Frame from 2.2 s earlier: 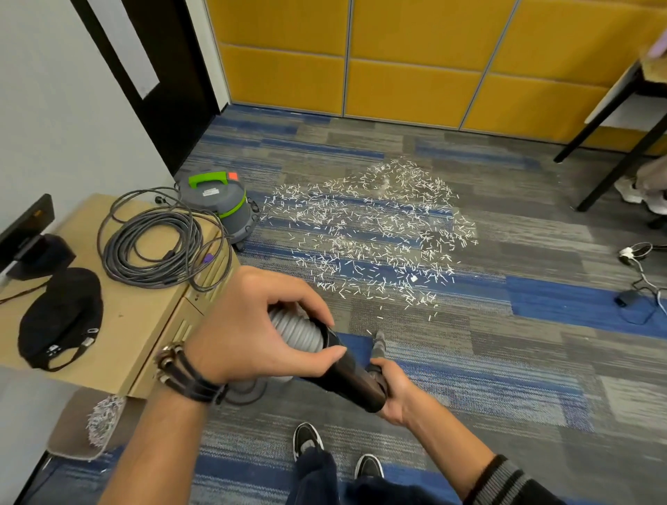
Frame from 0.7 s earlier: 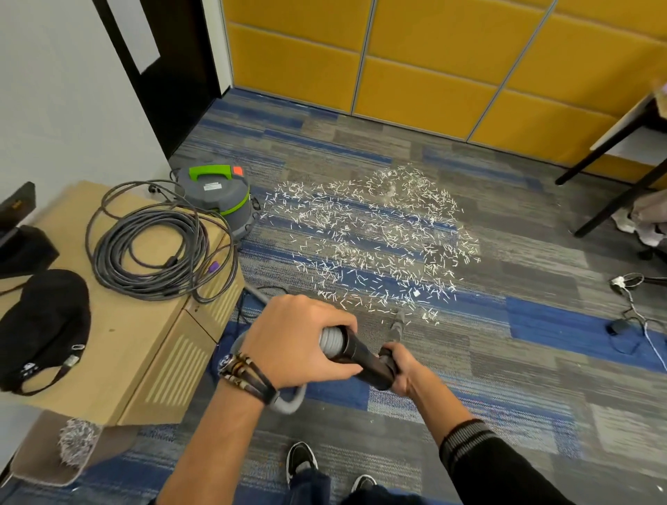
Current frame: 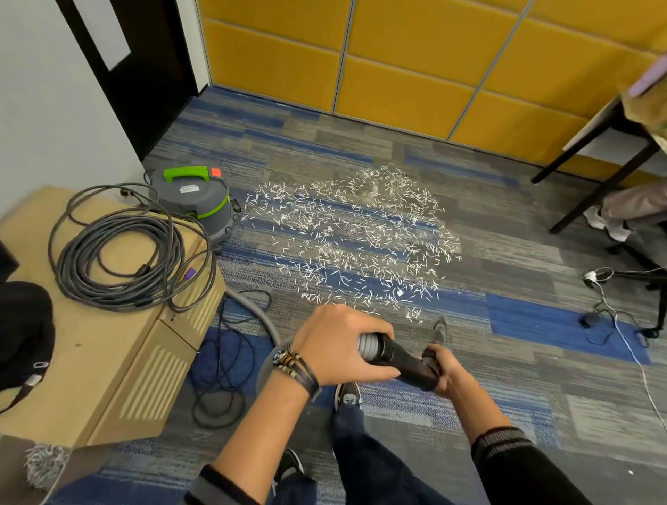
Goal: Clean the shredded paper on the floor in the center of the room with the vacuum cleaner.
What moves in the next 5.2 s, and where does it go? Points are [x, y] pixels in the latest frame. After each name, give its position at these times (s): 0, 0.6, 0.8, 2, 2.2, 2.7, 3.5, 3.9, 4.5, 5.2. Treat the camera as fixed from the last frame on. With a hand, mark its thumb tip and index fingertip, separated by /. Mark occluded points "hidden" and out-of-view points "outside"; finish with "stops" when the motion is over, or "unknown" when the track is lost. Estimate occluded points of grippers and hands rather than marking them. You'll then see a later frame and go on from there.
vacuum wand with black handle and gray hose: [415, 371] [387, 349] [379, 348] [372, 361] [382, 359] [326, 365] [360, 386] [329, 361] [342, 345] [356, 346]
left hand: [405, 366]/[394, 339] [394, 327]/[382, 301] [389, 334]/[378, 309] [375, 342]/[362, 311] [385, 345]/[372, 316] [315, 361]/[303, 329] [346, 376]/[338, 345] [326, 355]/[316, 320] [341, 325]/[332, 298] [371, 336]/[363, 307]
right hand: [428, 349]/[425, 357] [392, 330]/[386, 339] [377, 327]/[368, 336] [370, 339]/[359, 350] [373, 339]/[363, 348] [327, 336]/[315, 346] [362, 359]/[354, 366] [314, 336]/[299, 343] [333, 324]/[322, 331] [338, 325]/[324, 334]

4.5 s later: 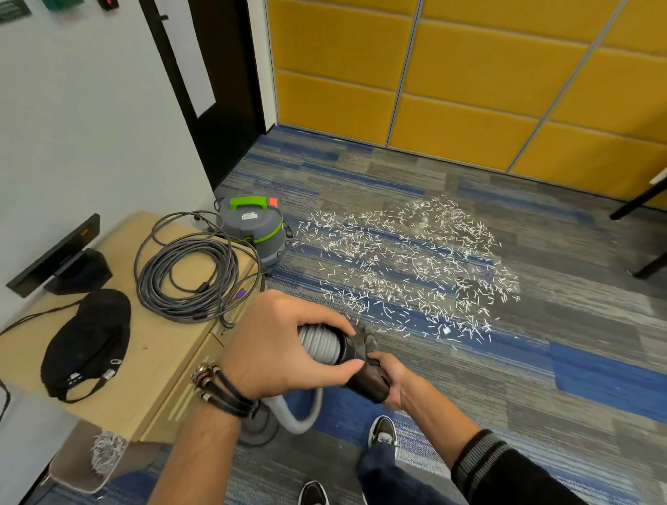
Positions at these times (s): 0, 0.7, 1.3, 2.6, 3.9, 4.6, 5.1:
vacuum wand with black handle and gray hose: [368, 380] [383, 382] [403, 378] [441, 356] [457, 352] [488, 355] [467, 329]
left hand: [358, 361]/[353, 334] [387, 375]/[382, 345] [415, 363]/[407, 335] [445, 331]/[440, 309] [474, 318]/[466, 296] [503, 323]/[495, 304] [495, 278]/[488, 258]
right hand: [365, 357]/[354, 363] [371, 359]/[356, 366] [389, 354]/[375, 359] [431, 334]/[424, 343] [440, 337]/[432, 346] [476, 344]/[473, 353] [444, 323]/[434, 332]

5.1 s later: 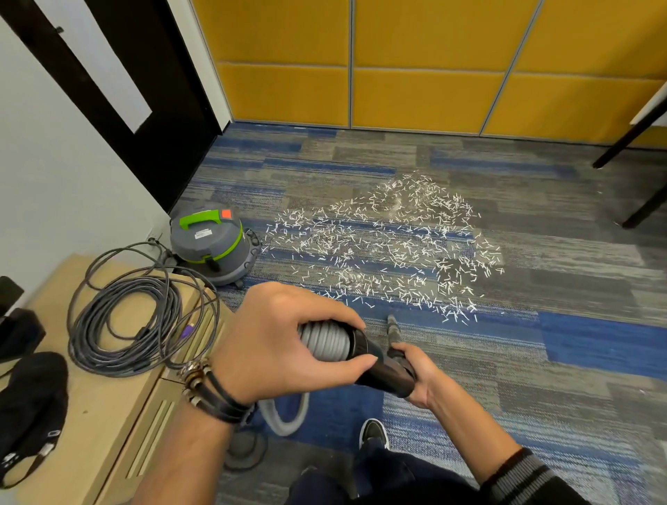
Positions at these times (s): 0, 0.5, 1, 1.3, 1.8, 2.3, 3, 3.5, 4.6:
vacuum wand with black handle and gray hose: [390, 375] [296, 353] [283, 352] [279, 352] [255, 344] [248, 337] [257, 314] [257, 295] [276, 275]
left hand: [368, 355]/[360, 327] [249, 333]/[245, 311] [209, 329]/[204, 304] [209, 336]/[203, 315] [173, 311]/[165, 287] [186, 317]/[178, 296] [204, 280]/[196, 261] [210, 257]/[205, 241] [235, 246]/[238, 226]
right hand: [388, 347]/[380, 357] [311, 329]/[301, 337] [307, 333]/[299, 344] [303, 328]/[294, 340] [288, 331]/[279, 342] [254, 322]/[251, 335] [270, 304]/[264, 317] [268, 287]/[263, 298] [290, 276]/[283, 284]

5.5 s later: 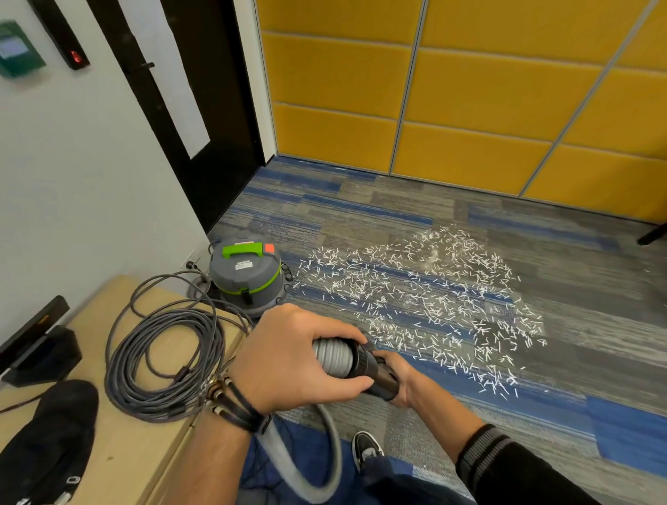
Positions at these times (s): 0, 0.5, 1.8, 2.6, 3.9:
vacuum wand with black handle and gray hose: [379, 377] [398, 392] [390, 384] [392, 400] [370, 430]
left hand: [369, 380]/[367, 344] [378, 391]/[376, 358] [365, 377]/[359, 352] [358, 388]/[355, 362] [329, 424]/[328, 396]
right hand: [368, 356]/[358, 364] [401, 367]/[396, 379] [399, 363]/[398, 371] [401, 374]/[398, 385] [384, 398]/[378, 410]

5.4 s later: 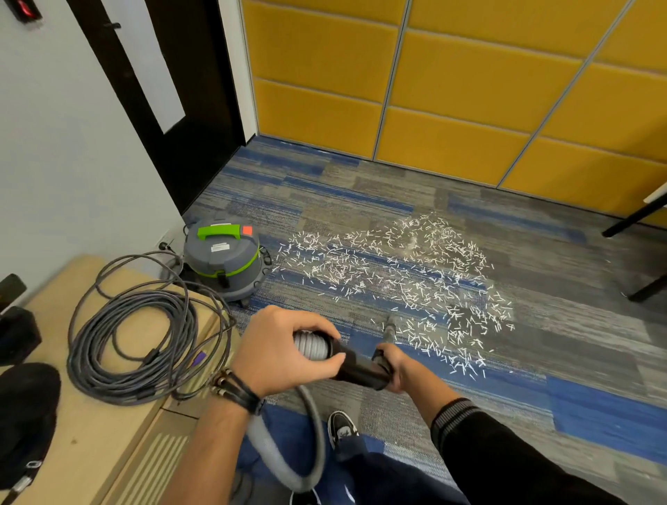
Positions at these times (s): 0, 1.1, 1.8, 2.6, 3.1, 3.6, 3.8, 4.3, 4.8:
vacuum wand with black handle and gray hose: [367, 372] [363, 411] [374, 427] [404, 439] [419, 396] [479, 435] [486, 429] [552, 458] [541, 423]
left hand: [342, 356]/[340, 340] [341, 400]/[337, 378] [346, 406]/[339, 387] [382, 428]/[371, 399] [424, 410]/[409, 368] [518, 440]/[503, 400] [548, 447]/[534, 403] [652, 485]/[633, 434] [642, 462]/[621, 417]
right hand: [378, 350]/[375, 362] [374, 377]/[367, 391] [390, 397]/[379, 408] [416, 404]/[409, 417] [416, 370]/[407, 380] [466, 402]/[455, 411] [456, 391]/[439, 398] [507, 412]/[486, 420] [494, 388]/[473, 396]

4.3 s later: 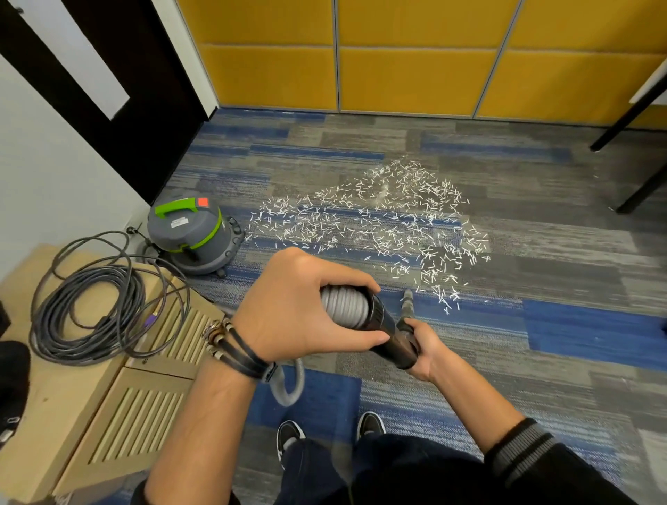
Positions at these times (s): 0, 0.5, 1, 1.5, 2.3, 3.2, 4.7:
vacuum wand with black handle and gray hose: [396, 345] [401, 319] [409, 330] [381, 307] [401, 338] [405, 385] [410, 303]
left hand: [384, 332]/[379, 293] [411, 321]/[407, 288] [410, 337]/[406, 306] [383, 316]/[378, 284] [401, 338]/[396, 303] [379, 386]/[376, 346] [400, 260]/[402, 233]
right hand: [402, 321]/[385, 331] [393, 303]/[379, 313] [397, 310]/[398, 321] [364, 294]/[359, 305] [393, 315]/[393, 323] [408, 353]/[410, 359] [414, 298]/[409, 304]

